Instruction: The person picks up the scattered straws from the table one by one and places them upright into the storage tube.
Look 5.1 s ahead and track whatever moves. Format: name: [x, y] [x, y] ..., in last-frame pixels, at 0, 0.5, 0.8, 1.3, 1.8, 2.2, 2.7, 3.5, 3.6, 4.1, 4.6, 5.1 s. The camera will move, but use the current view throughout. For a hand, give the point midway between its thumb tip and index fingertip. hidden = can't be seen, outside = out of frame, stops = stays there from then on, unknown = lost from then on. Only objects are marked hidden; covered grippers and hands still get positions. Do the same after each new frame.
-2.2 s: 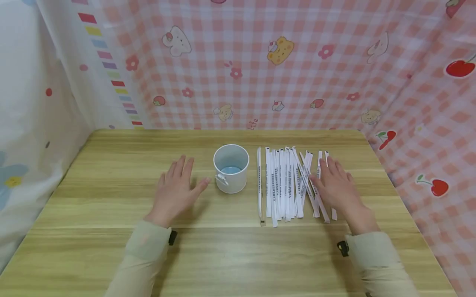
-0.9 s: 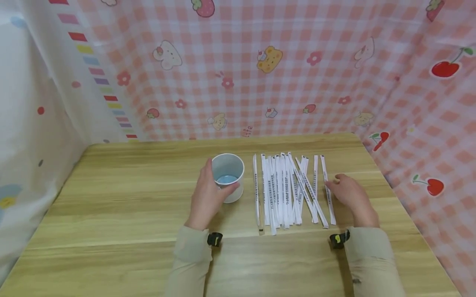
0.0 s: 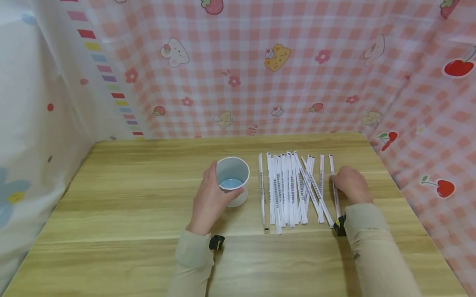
white paper-wrapped straw: [335, 188] [338, 191] [341, 181] [329, 149] [312, 141] [285, 146] [233, 165] [227, 158] stops
right hand: [329, 180] [331, 181] [332, 172] [325, 145] [303, 144] [276, 152] [232, 170] [233, 169] [244, 163] [304, 153] [321, 171] [317, 180]

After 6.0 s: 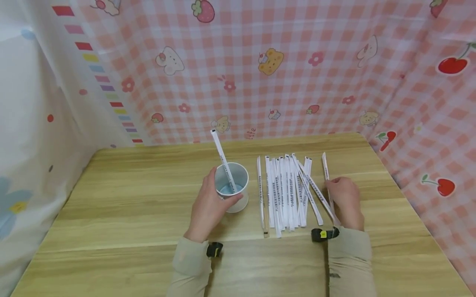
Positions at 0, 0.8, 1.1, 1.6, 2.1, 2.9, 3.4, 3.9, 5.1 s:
white paper-wrapped straw: [329, 186] [337, 154] [316, 137] [256, 151] [237, 162] [219, 163] stops
right hand: [323, 182] [333, 151] [309, 144] [252, 158] [237, 169] [261, 155] [306, 147] [310, 162] [306, 180]

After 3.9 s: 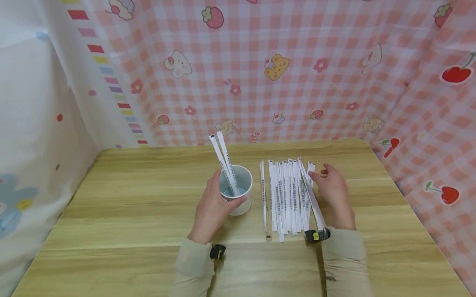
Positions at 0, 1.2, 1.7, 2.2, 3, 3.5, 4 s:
white paper-wrapped straw: [313, 197] [316, 196] [319, 173] [308, 146] [248, 165] [239, 168] [229, 165]
right hand: [314, 166] [309, 184] [311, 161] [301, 147] [247, 166] [238, 172] [239, 171]

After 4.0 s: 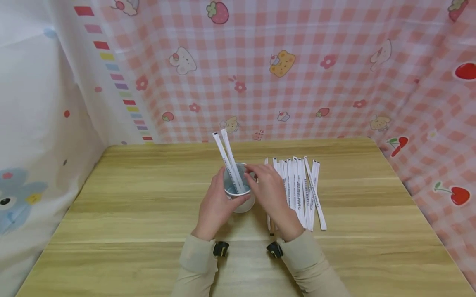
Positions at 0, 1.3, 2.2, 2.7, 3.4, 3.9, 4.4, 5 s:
white paper-wrapped straw: [315, 193] [315, 193] [317, 190] [323, 182] [301, 142] [266, 152] [246, 161] [233, 160]
right hand: [243, 169] [314, 165] [309, 181] [315, 166] [293, 146] [259, 155] [243, 164] [243, 167]

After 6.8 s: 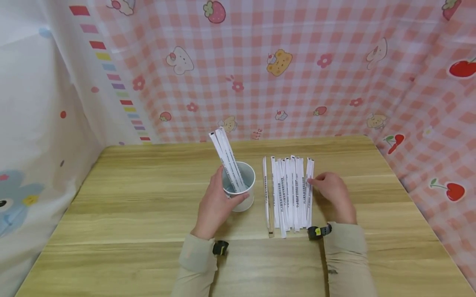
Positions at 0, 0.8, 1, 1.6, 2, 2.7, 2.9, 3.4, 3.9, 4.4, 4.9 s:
white paper-wrapped straw: [310, 193] [316, 193] [315, 193] [323, 185] [316, 151] [268, 149] [254, 156] [241, 164] [237, 159] stops
right hand: [307, 180] [310, 187] [309, 186] [316, 177] [311, 150] [264, 153] [252, 158] [242, 168] [245, 167] [287, 148] [305, 164]

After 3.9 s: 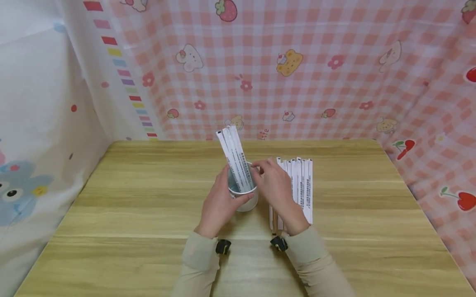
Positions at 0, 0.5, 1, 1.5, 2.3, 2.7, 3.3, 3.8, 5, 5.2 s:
white paper-wrapped straw: [310, 192] [310, 192] [310, 192] [310, 194] [313, 192] [324, 178] [325, 138] [273, 150] [243, 160] [243, 160]
right hand: [250, 167] [294, 149] [311, 166] [306, 185] [308, 186] [318, 171] [305, 148] [266, 157] [253, 164] [265, 159]

